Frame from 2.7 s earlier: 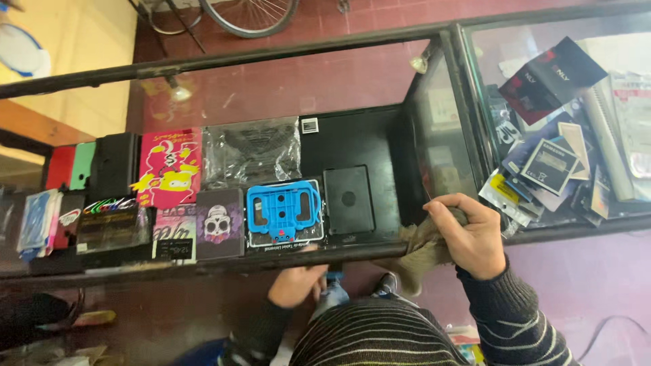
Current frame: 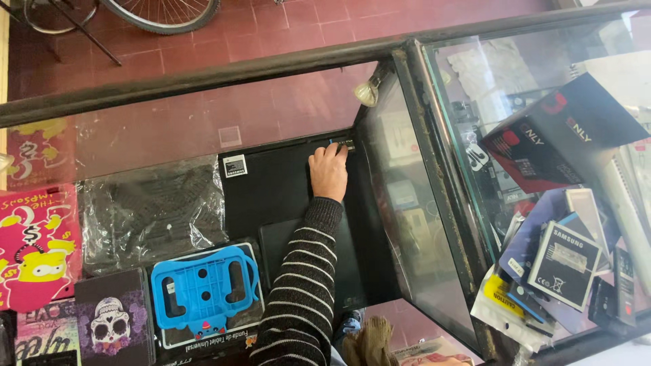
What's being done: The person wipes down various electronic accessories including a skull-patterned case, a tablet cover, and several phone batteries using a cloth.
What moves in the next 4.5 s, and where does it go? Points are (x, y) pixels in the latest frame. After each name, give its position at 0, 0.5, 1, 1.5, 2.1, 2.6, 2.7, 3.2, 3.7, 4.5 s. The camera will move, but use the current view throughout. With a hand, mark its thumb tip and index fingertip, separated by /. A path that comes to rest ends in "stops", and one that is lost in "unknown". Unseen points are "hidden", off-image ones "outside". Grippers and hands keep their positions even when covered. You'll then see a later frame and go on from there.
olive-brown cloth: hidden (380, 353) outside outside outside outside outside outside outside outside
black battery with blue edge: (575, 224) (575, 224) (575, 224) (575, 224) (575, 224) (575, 224) (575, 224) (575, 224) (504, 329) (140, 357)
black and silver Samsung battery: (565, 264) (565, 264) (565, 264) (565, 264) (539, 252) (530, 268) (580, 253) (588, 224) stops
left hand: (341, 158)/(346, 147) (360, 206)/(360, 194) unknown

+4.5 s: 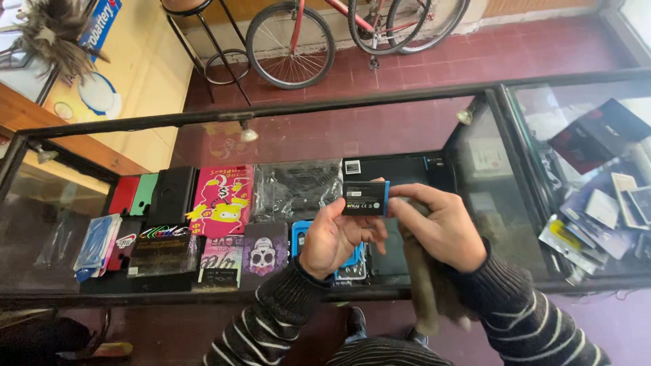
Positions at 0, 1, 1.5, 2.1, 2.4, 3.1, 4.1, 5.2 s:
olive-brown cloth: (429, 280) (395, 260) (397, 262) (397, 261) (398, 262) (377, 261) (415, 257) (461, 330)
black battery with blue edge: (365, 198) (348, 181) (347, 180) (347, 180) (346, 180) (355, 188) (364, 222) (418, 280)
left hand: (337, 194)/(384, 201) (323, 181)/(354, 173) (322, 179)/(353, 173) (323, 179)/(352, 174) (323, 180)/(352, 171) (339, 193)/(364, 174) (343, 231)/(373, 215) (427, 318)/(423, 253)
right hand: (394, 203)/(387, 197) (370, 178)/(366, 184) (370, 177)/(365, 184) (368, 178)/(363, 184) (365, 179)/(362, 182) (349, 206)/(348, 184) (449, 212)/(448, 192) (461, 309)/(462, 285)

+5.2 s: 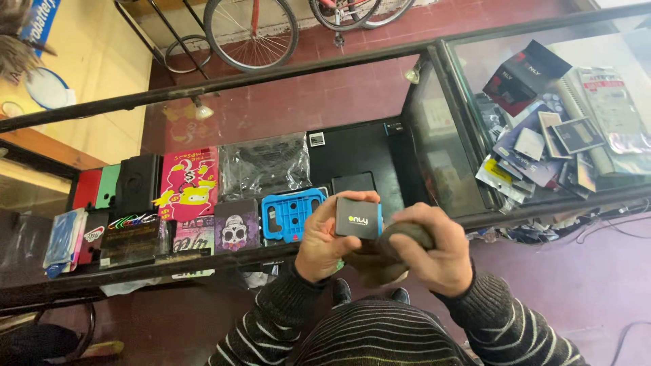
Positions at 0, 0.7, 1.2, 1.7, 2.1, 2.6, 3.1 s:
olive-brown cloth: (392, 252) (415, 246) (411, 250) (456, 273) (441, 262) (482, 250) (482, 222)
black battery with blue edge: (359, 219) (375, 240) (466, 64) (484, 59) (484, 59) (470, 53) (368, 276)
left hand: (361, 244)/(361, 193) (364, 243)/(368, 238) (460, 62)/(461, 54) (485, 76)/(463, 60) (470, 72)/(482, 37) (459, 60)/(465, 48) (354, 294)/(360, 284)
right hand: (392, 234)/(392, 213) (433, 237)/(428, 229) (445, 273)/(448, 275) (456, 276)/(445, 271) (452, 268)/(441, 267) (466, 246)/(461, 243) (467, 216)/(465, 210)

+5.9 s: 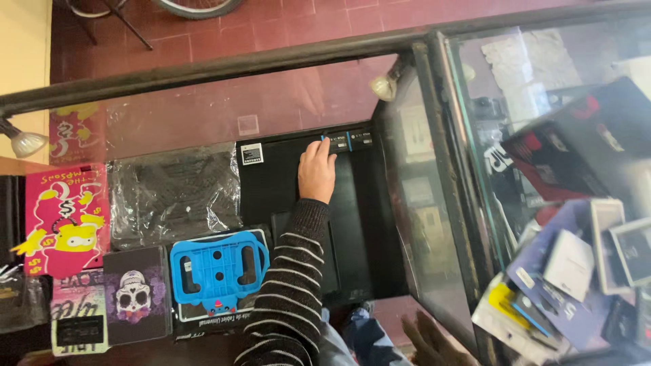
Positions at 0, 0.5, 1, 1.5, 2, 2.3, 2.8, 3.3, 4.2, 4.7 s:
black and silver Samsung battery: (636, 251) (636, 251) (636, 251) outside outside outside outside outside outside outside
left hand: (335, 153)/(328, 139) (365, 353)/(358, 340) outside outside outside outside/(326, 363) outside (213, 360)/(237, 326) outside outside/(208, 354)

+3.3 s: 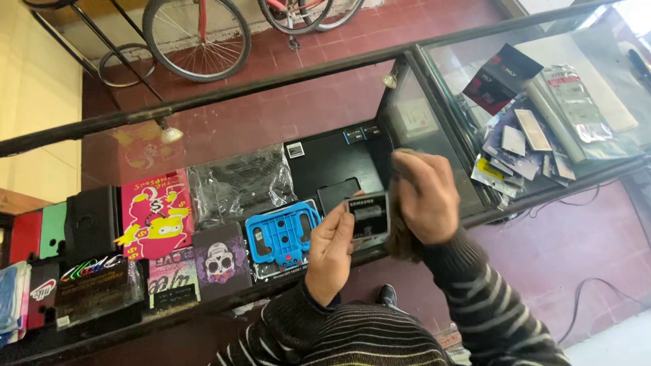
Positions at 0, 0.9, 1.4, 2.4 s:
olive-brown cloth: (404, 208) (400, 222) (373, 226) outside
black and silver Samsung battery: (367, 216) (328, 219) (340, 215) outside
left hand: (342, 219)/(351, 202) (323, 196)/(345, 207) (312, 193)/(365, 170) outside
right hand: (402, 174)/(390, 159) (405, 197)/(404, 188) (367, 230)/(359, 217) outside

